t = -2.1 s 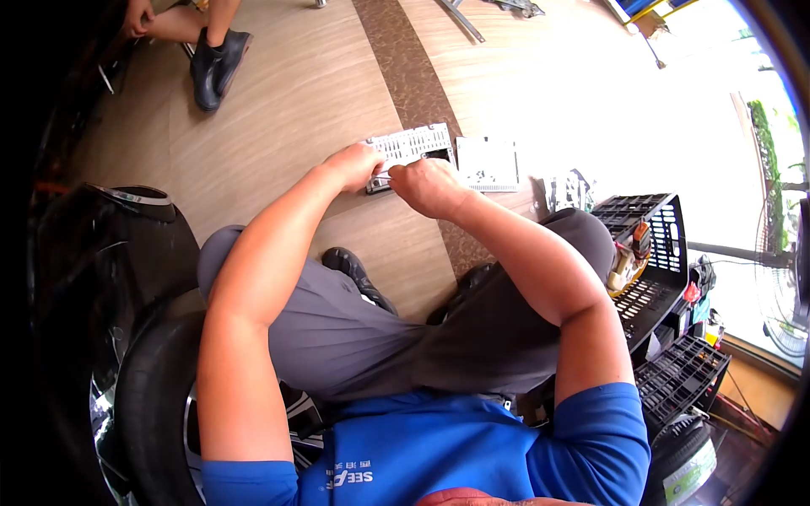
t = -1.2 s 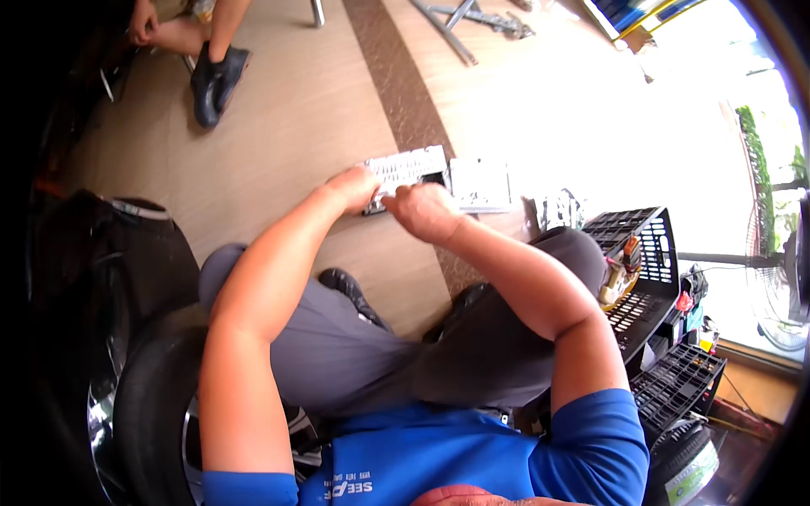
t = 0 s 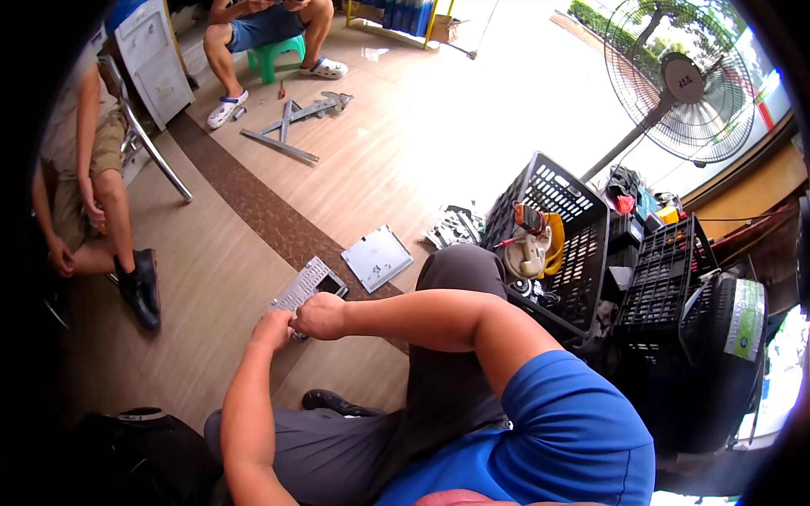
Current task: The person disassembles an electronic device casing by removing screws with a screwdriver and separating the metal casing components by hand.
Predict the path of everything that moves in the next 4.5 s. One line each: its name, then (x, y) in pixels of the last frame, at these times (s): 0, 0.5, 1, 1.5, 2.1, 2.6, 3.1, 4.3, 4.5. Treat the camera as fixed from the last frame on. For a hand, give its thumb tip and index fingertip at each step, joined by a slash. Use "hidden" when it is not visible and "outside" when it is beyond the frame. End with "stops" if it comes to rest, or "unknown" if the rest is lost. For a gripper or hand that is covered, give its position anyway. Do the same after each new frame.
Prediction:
thin screwdriver with dark handle: hidden hidden hidden (294, 319) (293, 324) (295, 323) (296, 326) (298, 286) (297, 286)
right hand: (310, 328)/(309, 324) (309, 328)/(308, 325) (309, 314)/(311, 314) (308, 321)/(313, 319) (311, 324)/(312, 323) (309, 324)/(312, 322) (308, 326)/(311, 323) (300, 287)/(305, 284) (304, 287)/(308, 285)

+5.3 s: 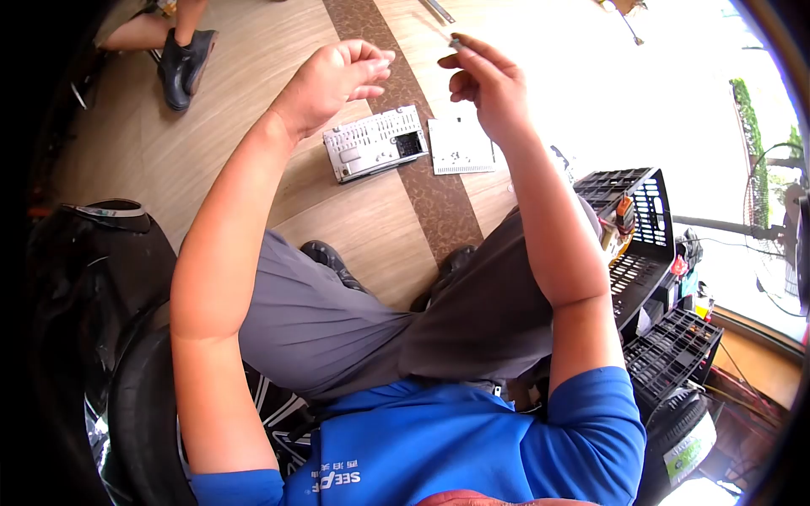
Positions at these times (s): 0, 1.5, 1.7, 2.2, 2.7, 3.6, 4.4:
thin screwdriver with dark handle: (452, 43) (497, 69) (496, 70) (485, 67) (474, 101) (464, 137) (475, 53)
left hand: (380, 64)/(387, 71) (466, 58)/(461, 53) (465, 60)/(460, 54) (451, 72)/(449, 61) (413, 113)/(413, 87) (388, 112)/(385, 89) (374, 117)/(372, 94)
right hand: (465, 50)/(452, 39) (481, 55)/(467, 60) (478, 60)/(466, 63) (465, 63)/(460, 73) (471, 89)/(471, 95) (454, 148)/(461, 144) (471, 61)/(478, 56)

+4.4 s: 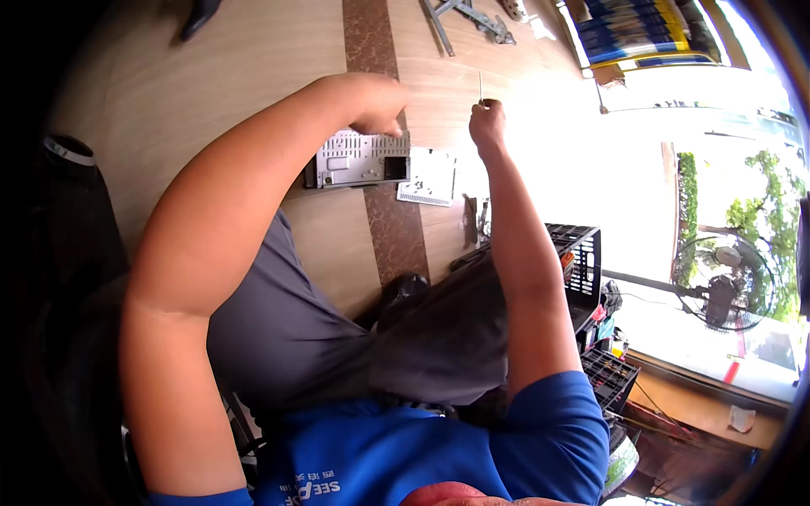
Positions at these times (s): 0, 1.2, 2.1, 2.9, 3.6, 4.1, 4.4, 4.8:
thin screwdriver with dark handle: (481, 99) (445, 154) (408, 164) (403, 162) stops
left hand: (394, 136)/(393, 111) (367, 175)/(378, 165) (362, 177)/(383, 173) (358, 170)/(381, 176) (360, 168)/(377, 175) (359, 170)/(369, 175) stops
right hand: (477, 105)/(482, 102) (449, 156)/(446, 151) (415, 166)/(411, 164) (407, 166)/(410, 167) (406, 172)/(402, 172) (408, 173)/(401, 172) (403, 170)/(407, 169) (395, 176)/(399, 169)

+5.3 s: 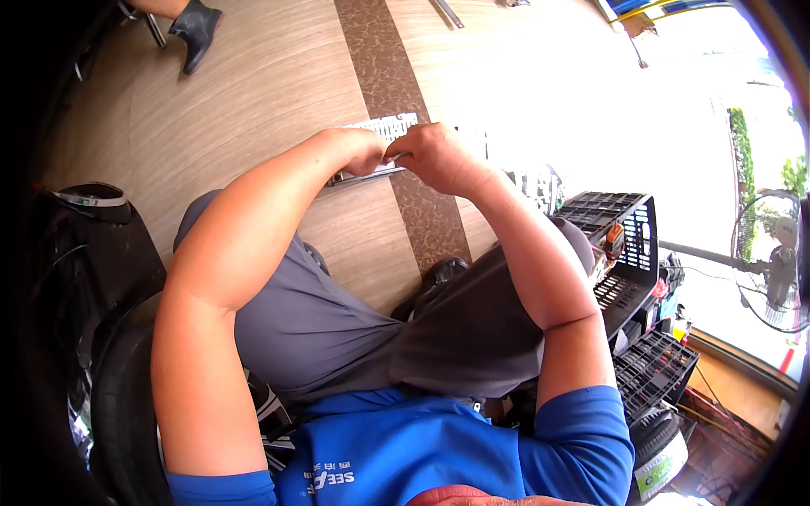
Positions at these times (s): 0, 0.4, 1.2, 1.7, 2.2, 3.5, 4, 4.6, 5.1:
thin screwdriver with dark handle: (396, 156) (398, 149) (399, 146) (400, 152) (411, 148) (417, 129) (408, 140) (406, 142) (398, 150)
left hand: (360, 159)/(380, 165) (359, 161)/(379, 168) (369, 165)/(382, 165) (382, 163)/(386, 160) (385, 163)/(385, 159) (379, 140)/(384, 141) (365, 157)/(387, 162) (362, 160)/(386, 162) (380, 158)/(384, 159)
right hand: (398, 161)/(396, 157) (392, 155)/(394, 152) (398, 153)/(395, 150) (403, 154)/(401, 148) (411, 157)/(411, 149) (422, 134)/(415, 125) (412, 145)/(412, 143) (412, 146)/(410, 144) (399, 155)/(400, 150)

